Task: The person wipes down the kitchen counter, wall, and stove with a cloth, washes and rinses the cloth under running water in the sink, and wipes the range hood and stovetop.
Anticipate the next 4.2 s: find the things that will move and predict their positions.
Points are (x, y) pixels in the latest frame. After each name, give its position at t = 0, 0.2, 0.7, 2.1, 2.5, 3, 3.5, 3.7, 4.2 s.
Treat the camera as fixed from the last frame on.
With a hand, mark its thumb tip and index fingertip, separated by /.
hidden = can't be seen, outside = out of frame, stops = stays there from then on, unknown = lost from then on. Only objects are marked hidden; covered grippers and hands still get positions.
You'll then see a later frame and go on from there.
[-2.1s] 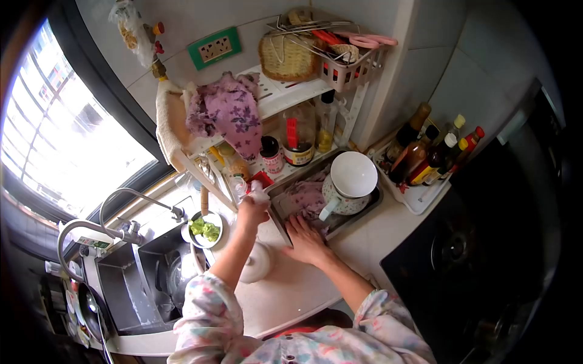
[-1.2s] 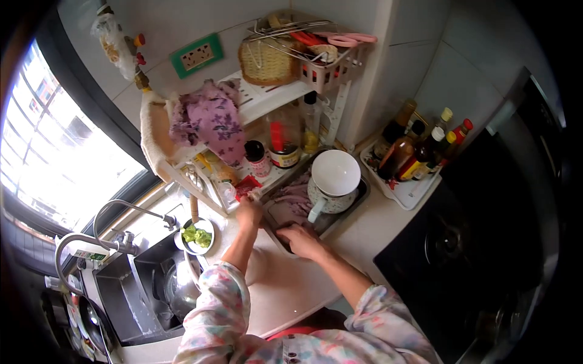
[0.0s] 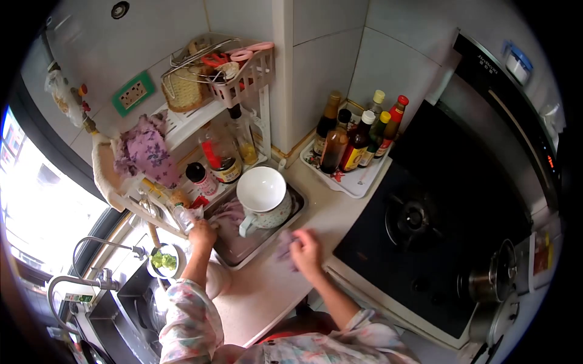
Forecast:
small purple wiping cloth: (287, 246) (320, 212) (298, 180) (287, 266) stops
white ceramic lidded pot: (215, 279) (215, 279) (215, 279) (209, 254) (218, 234) (217, 218) (219, 216) (224, 213) (226, 213)
clear plastic bag: (191, 218) (190, 219) (221, 229) hidden hidden hidden hidden hidden (228, 250)
left hand: (214, 228)/(205, 226) (212, 229)/(203, 227) (228, 236)/(216, 219) (192, 246)/(203, 244) (207, 221)/(208, 224) (207, 204)/(212, 206) (219, 219)/(199, 199) (231, 234)/(219, 196) (229, 231)/(219, 196)
right hand: (296, 242)/(294, 234) (322, 228)/(318, 215) (307, 197)/(297, 185) (214, 271)/(229, 240) (221, 250)/(238, 230) (217, 235)/(235, 216) (239, 245)/(240, 241) (241, 241)/(241, 241) (236, 258)/(239, 257)

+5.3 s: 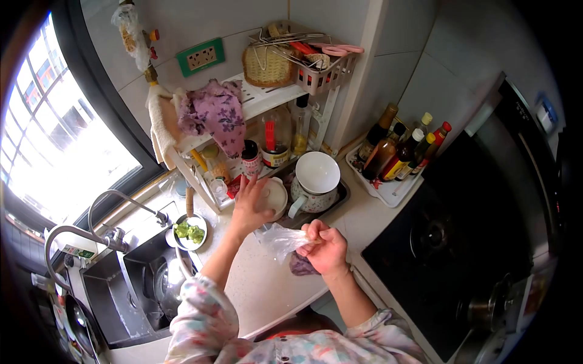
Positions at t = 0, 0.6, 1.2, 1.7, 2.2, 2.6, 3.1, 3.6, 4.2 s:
small purple wiping cloth: (303, 264) (316, 259) (348, 236) (367, 184) (411, 183) (388, 190) (404, 184) (424, 175) (409, 188)
clear plastic bag: (282, 240) (266, 226) (270, 232) stops
left hand: (271, 212)/(264, 175) (275, 237)/(275, 234) (335, 247)/(341, 233) (353, 210)/(352, 206) (366, 190)/(367, 193) (366, 189)/(366, 190) stops
right hand: (324, 233)/(317, 237) (314, 271)/(309, 258) (340, 252)/(335, 239) (368, 193)/(366, 183) (414, 189)/(415, 184) (381, 198)/(380, 191) (395, 193)/(395, 188) (432, 172)/(435, 175) (408, 191)/(412, 184)

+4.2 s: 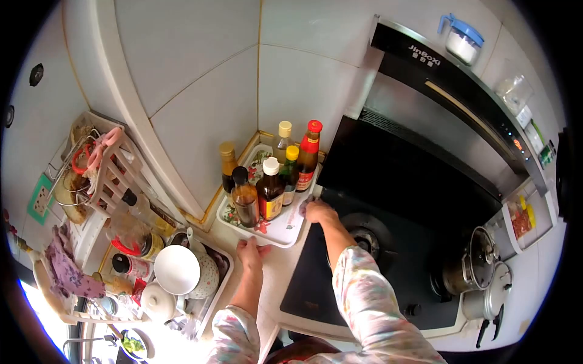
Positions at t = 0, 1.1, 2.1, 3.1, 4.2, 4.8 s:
small purple wiping cloth: (306, 207) (325, 188) hidden (306, 286) (407, 266) (426, 220)
left hand: (253, 236)/(253, 238) (291, 235)/(292, 221) (300, 230)/(294, 226) (297, 304)/(302, 291) (402, 279)/(403, 266) (414, 218)/(415, 210)
right hand: (306, 213)/(309, 199) (328, 199)/(324, 192) (306, 239)/(307, 233) (308, 304)/(305, 297) (410, 282)/(413, 270) (433, 232)/(436, 223)

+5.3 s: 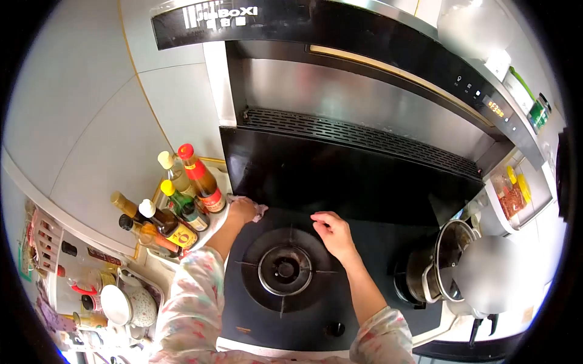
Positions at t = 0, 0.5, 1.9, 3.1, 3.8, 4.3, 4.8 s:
small purple wiping cloth: (252, 210) (300, 217) (360, 156) (244, 191) (288, 199) (168, 259) (147, 243)
left hand: (255, 210)/(247, 208) (317, 224)/(310, 223) (353, 170)/(359, 157) (245, 192)/(240, 193) (266, 232)/(250, 216) (133, 225)/(104, 212) (127, 221)/(119, 208)
right hand: (315, 224)/(313, 216) (357, 251)/(357, 244) (357, 172)/(363, 158) (251, 199)/(243, 189) (288, 202)/(290, 183) (167, 265)/(168, 248) (144, 248)/(148, 229)

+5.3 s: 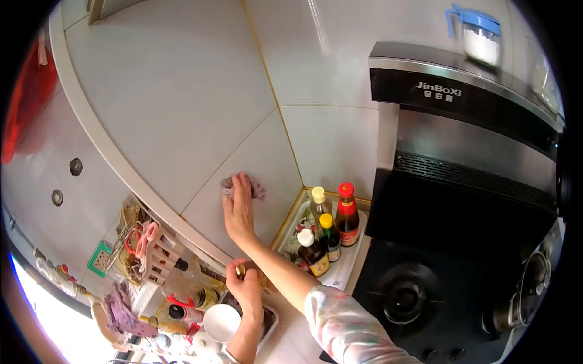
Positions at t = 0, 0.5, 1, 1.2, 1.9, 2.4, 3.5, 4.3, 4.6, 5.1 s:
small purple wiping cloth: (243, 187) (288, 199) (291, 199) (281, 202) (288, 209) (231, 151) (334, 153) (345, 178) (340, 181) (337, 182)
dark bottle with gold cap: (251, 271) (255, 267) (259, 265) (256, 266) (256, 268) (250, 259) (281, 227) (277, 230) (263, 238) (263, 238)
amber bottle with black cap: (272, 277) (264, 283) (269, 284) (269, 283) (267, 285) hidden (284, 268) (265, 253) (239, 274) (239, 274)
left hand: (251, 272)/(247, 262) (248, 274)/(242, 263) (251, 272)/(244, 263) (254, 271)/(246, 262) (253, 273)/(243, 264) (260, 252)/(248, 250) (285, 225)/(276, 214) (277, 221)/(266, 204) (255, 222)/(240, 216) (325, 303)/(319, 297)
right hand: (229, 194)/(237, 176) (284, 197)/(287, 197) (286, 198)/(290, 195) (276, 198)/(281, 196) (283, 206)/(286, 208) (211, 170)/(220, 145) (346, 165)/(341, 161) (348, 174)/(345, 175) (339, 184)/(341, 179) (337, 185)/(338, 178)

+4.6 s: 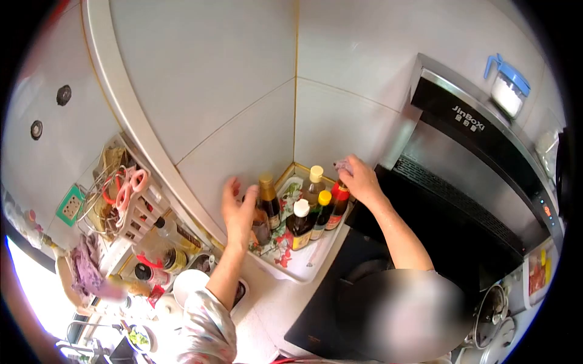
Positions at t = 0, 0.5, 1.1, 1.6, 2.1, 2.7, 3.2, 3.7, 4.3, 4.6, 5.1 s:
small purple wiping cloth: (343, 167) (341, 167) (335, 185) (339, 180) (358, 153) (241, 253) (235, 257) (250, 271) (252, 250) (269, 256) (274, 256)
rectangular metal tray: (205, 300) (205, 300) (205, 300) (205, 300) (205, 300) (204, 301) (204, 317) (193, 323) stops
white floral tray: (293, 237) (293, 235) (290, 251) (288, 252) (295, 237) (288, 242) stops
left hand: (252, 189)/(235, 179) (298, 284)/(293, 277) (300, 306)/(298, 298) (269, 282)/(252, 270) (280, 267)/(270, 256) (245, 313)/(243, 299) (244, 339)/(244, 332) (229, 332)/(227, 326) (249, 264)/(243, 253) (275, 268)/(275, 260) (268, 257)/(266, 253)
right hand: (342, 169)/(344, 164) (340, 170)/(342, 163) (337, 190)/(339, 184) (340, 183)/(341, 177) (359, 146)/(359, 143) (247, 271)/(238, 263) (238, 270)/(230, 262) (258, 277)/(251, 272) (263, 263)/(258, 253) (283, 277)/(280, 267) (269, 262)/(264, 245)

